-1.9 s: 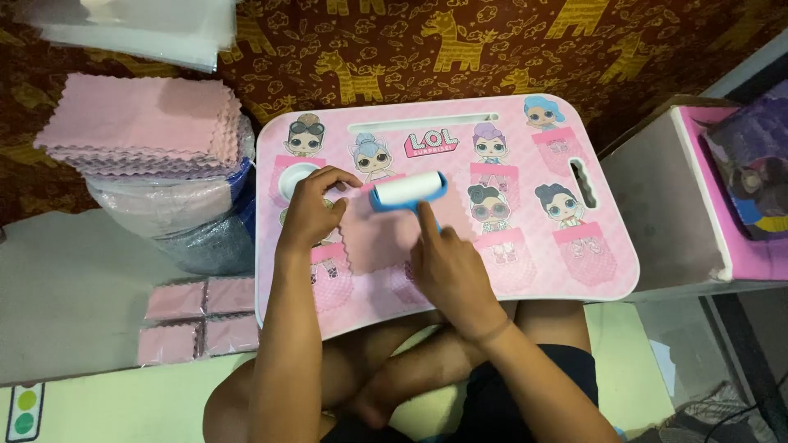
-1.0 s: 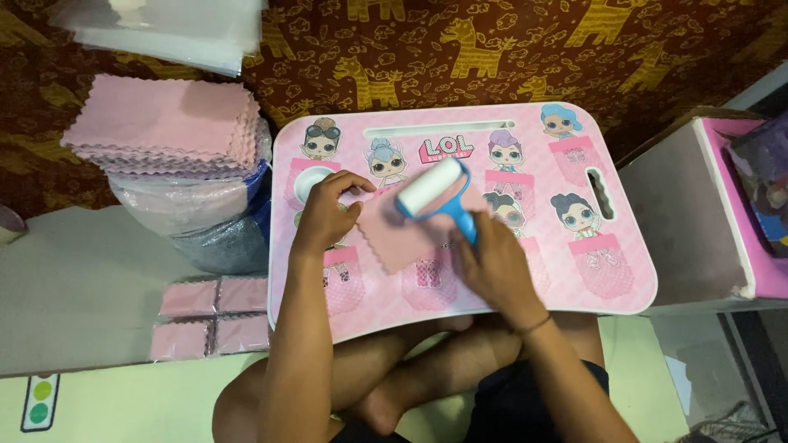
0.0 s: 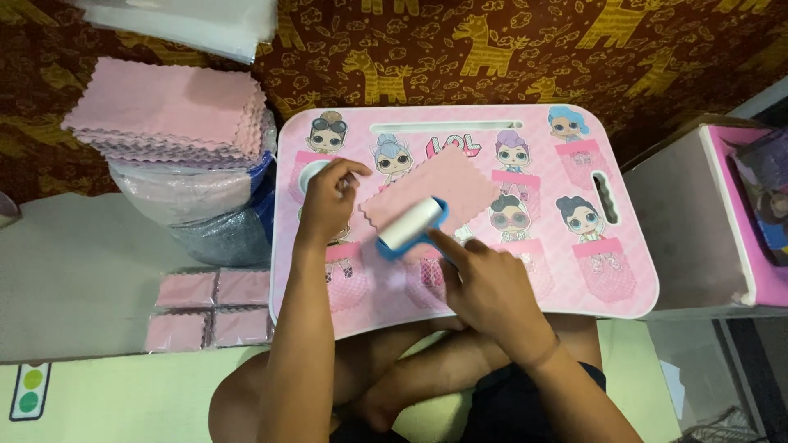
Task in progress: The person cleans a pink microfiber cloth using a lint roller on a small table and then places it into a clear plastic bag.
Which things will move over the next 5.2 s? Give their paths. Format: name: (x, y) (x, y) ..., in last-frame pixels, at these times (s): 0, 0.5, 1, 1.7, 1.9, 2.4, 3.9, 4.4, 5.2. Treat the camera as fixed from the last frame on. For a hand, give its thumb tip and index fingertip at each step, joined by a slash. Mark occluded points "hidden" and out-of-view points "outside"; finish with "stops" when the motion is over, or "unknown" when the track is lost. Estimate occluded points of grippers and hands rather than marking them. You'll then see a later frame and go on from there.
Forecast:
blue lint roller with white roll: (415, 230) (392, 206) (532, 163) (534, 144) stops
pink microfiber cloth: (431, 192) (431, 192) (433, 203) (422, 177) (406, 188) (397, 181) (412, 192) (412, 197) (409, 209)
left hand: (350, 190)/(370, 177) (345, 178)/(363, 170) (392, 230)/(395, 192) (393, 213)/(393, 168) (368, 205)/(401, 169) (373, 212)/(369, 180) (355, 173)/(350, 164) (378, 216)/(385, 182) (388, 243)/(396, 197)
right hand: (448, 265)/(430, 236) (429, 244)/(410, 216) (552, 200)/(563, 180) (462, 194)/(447, 159) (427, 176)/(412, 169) (426, 181)/(414, 167) (433, 165)/(428, 137) (432, 186)/(422, 168) (426, 227)/(406, 191)

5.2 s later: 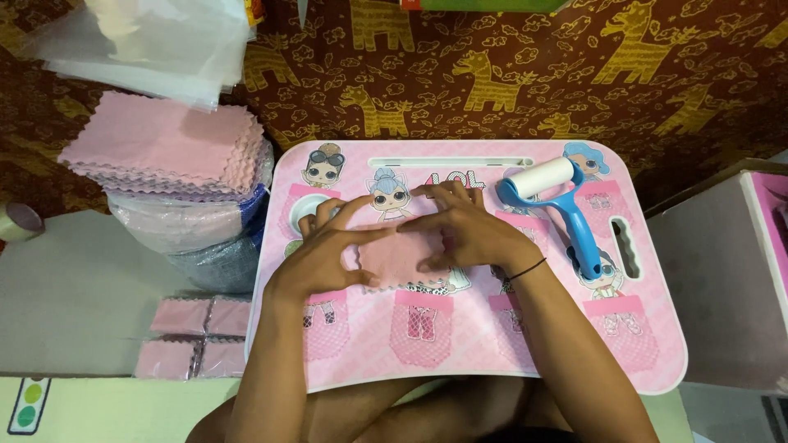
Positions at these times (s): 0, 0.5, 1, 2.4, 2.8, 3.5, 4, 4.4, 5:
blue lint roller with white roll: (545, 186) (545, 186) (510, 172) (438, 241) (381, 264) (470, 210) (468, 214) (442, 227) (388, 239)
pink microfiber cloth: (400, 255) (404, 257) (402, 262) (402, 262) (402, 262) (405, 260) (395, 241) (405, 251) (419, 258)
left hand: (380, 285)/(393, 236) (367, 244)/(360, 237) (353, 227)/(348, 222) (339, 224)/(343, 216) (334, 217)/(342, 216) (374, 268)/(393, 243) (392, 244)/(387, 231) (404, 269)/(394, 232) (350, 217)/(355, 207)
right hand: (422, 271)/(403, 230) (574, 175)/(605, 188) (556, 169)/(558, 178) (460, 201)/(481, 216) (405, 230)/(418, 232) (509, 173)/(523, 208) (503, 176)/(523, 210) (471, 189)/(493, 215) (413, 207)/(425, 218)

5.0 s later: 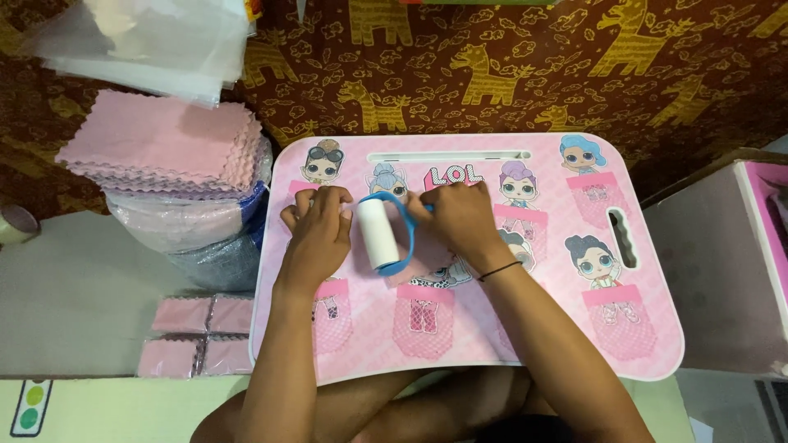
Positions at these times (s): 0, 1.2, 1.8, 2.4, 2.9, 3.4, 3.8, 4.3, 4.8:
blue lint roller with white roll: (385, 233) (405, 255) (443, 208) (435, 212) (521, 189) stops
pink microfiber cloth: (416, 251) (413, 232) (410, 240) (408, 245) (409, 237) (407, 233) (400, 230) (404, 213) (408, 228)
left hand: (346, 211)/(351, 201) (366, 223)/(354, 216) (368, 222)/(347, 206) (357, 208)/(348, 201) (382, 230)/(374, 211) (376, 227)/(369, 207) (367, 209)/(347, 193) (376, 221)/(376, 210) (359, 213)/(378, 201)
right hand: (410, 201)/(421, 212) (419, 216)/(434, 231) (471, 168)/(486, 195) (461, 175)/(468, 200) (556, 155)/(557, 169) (454, 177)/(454, 168) (420, 230)/(406, 211) (429, 211)/(431, 206) (444, 219)/(423, 223)

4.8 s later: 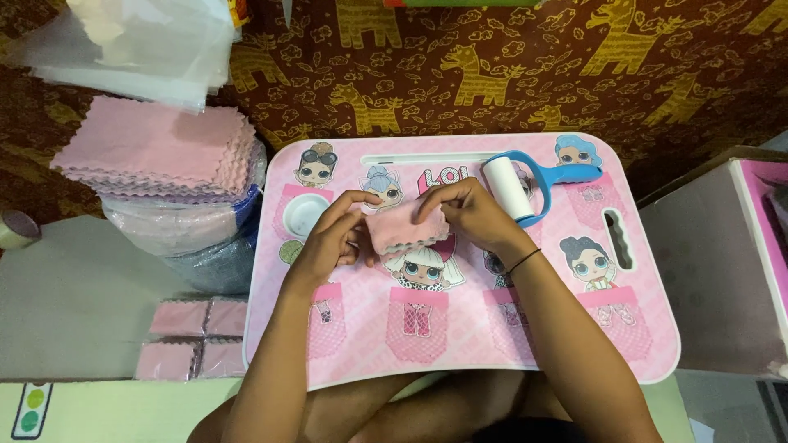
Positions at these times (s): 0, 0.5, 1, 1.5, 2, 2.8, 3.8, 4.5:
blue lint roller with white roll: (516, 187) (516, 187) (516, 187) (517, 188) (400, 223) (461, 209) (424, 222) (460, 193)
pink microfiber cloth: (405, 228) (404, 230) (405, 228) (404, 229) (375, 237) (407, 229) (391, 229) (405, 229)
left hand: (356, 213)/(375, 201) (385, 238)/(379, 204) (384, 251)/(383, 216) (375, 236)/(373, 221) (382, 262)/(377, 222) (385, 267)/(374, 219) (380, 236)/(374, 201) (401, 255)/(405, 258)
right hand: (441, 218)/(420, 222) (441, 226)/(424, 237) (447, 212)/(428, 206) (545, 156)/(553, 168) (436, 193)/(449, 214) (485, 178)/(510, 199) (445, 189)/(463, 205) (488, 163)/(513, 193)

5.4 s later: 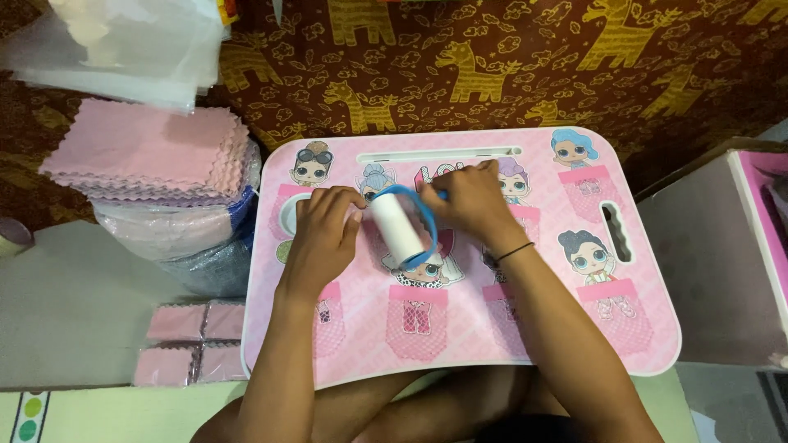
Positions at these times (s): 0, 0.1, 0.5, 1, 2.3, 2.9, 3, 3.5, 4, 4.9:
blue lint roller with white roll: (403, 226) (394, 230) (453, 200) (458, 181) (392, 255) (436, 213) (425, 220) (403, 239) (447, 212) (535, 11)
pink microfiber cloth: (378, 233) (411, 231) (410, 230) (414, 236) (396, 252) (396, 252) (396, 252) (396, 252) (403, 252) (407, 261)
left hand: (358, 216)/(366, 209) (356, 214)/(363, 207) (381, 258)/(392, 236) (390, 226)/(392, 220) (338, 218)/(351, 203) (343, 216)/(354, 205) (344, 216)/(355, 206) (342, 215)/(354, 206) (383, 258)/(387, 220) (404, 226)/(388, 210)
right hand: (421, 186)/(440, 209) (414, 191)/(431, 211) (474, 165)/(494, 185) (492, 146)/(505, 180) (401, 214)/(420, 220) (454, 170)/(475, 192) (441, 176)/(460, 194) (416, 198)/(434, 211) (463, 170)/(483, 191) (499, 172)/(575, 112)

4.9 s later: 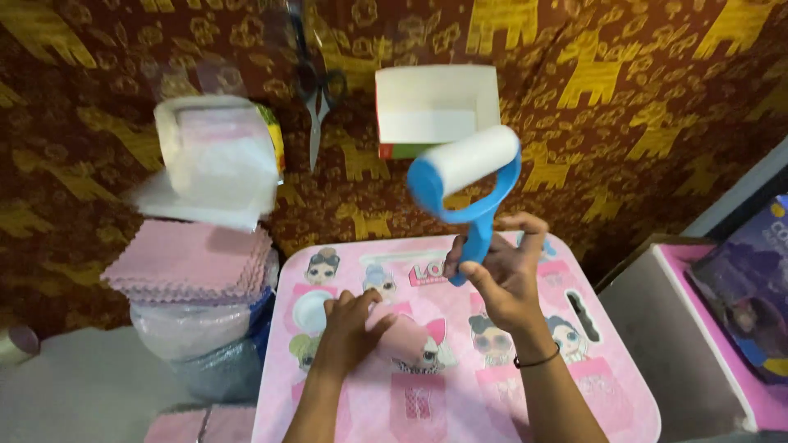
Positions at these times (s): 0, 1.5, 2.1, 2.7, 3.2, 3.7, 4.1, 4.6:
blue lint roller with white roll: (469, 172) (425, 144) stops
pink microfiber cloth: (400, 337) (383, 314) (390, 308) (401, 308) (398, 309) (399, 306) (427, 288) (421, 282)
clear plastic bag: hidden hidden hidden hidden (221, 186) (216, 189) (349, 282) (388, 321)
left hand: (395, 319)/(381, 306) (376, 305)/(376, 306) (369, 300)/(368, 289) (300, 254)/(304, 249) (194, 215)/(209, 207) (204, 208)/(204, 211) (360, 321)/(350, 331) (400, 395)/(386, 361)
right hand: (462, 266)/(504, 226) (393, 322)/(393, 302) (394, 314)/(393, 314) (407, 294)/(408, 297) (403, 296)/(398, 296) (401, 296)/(398, 295) (433, 273)/(415, 267) (424, 272)/(409, 267)

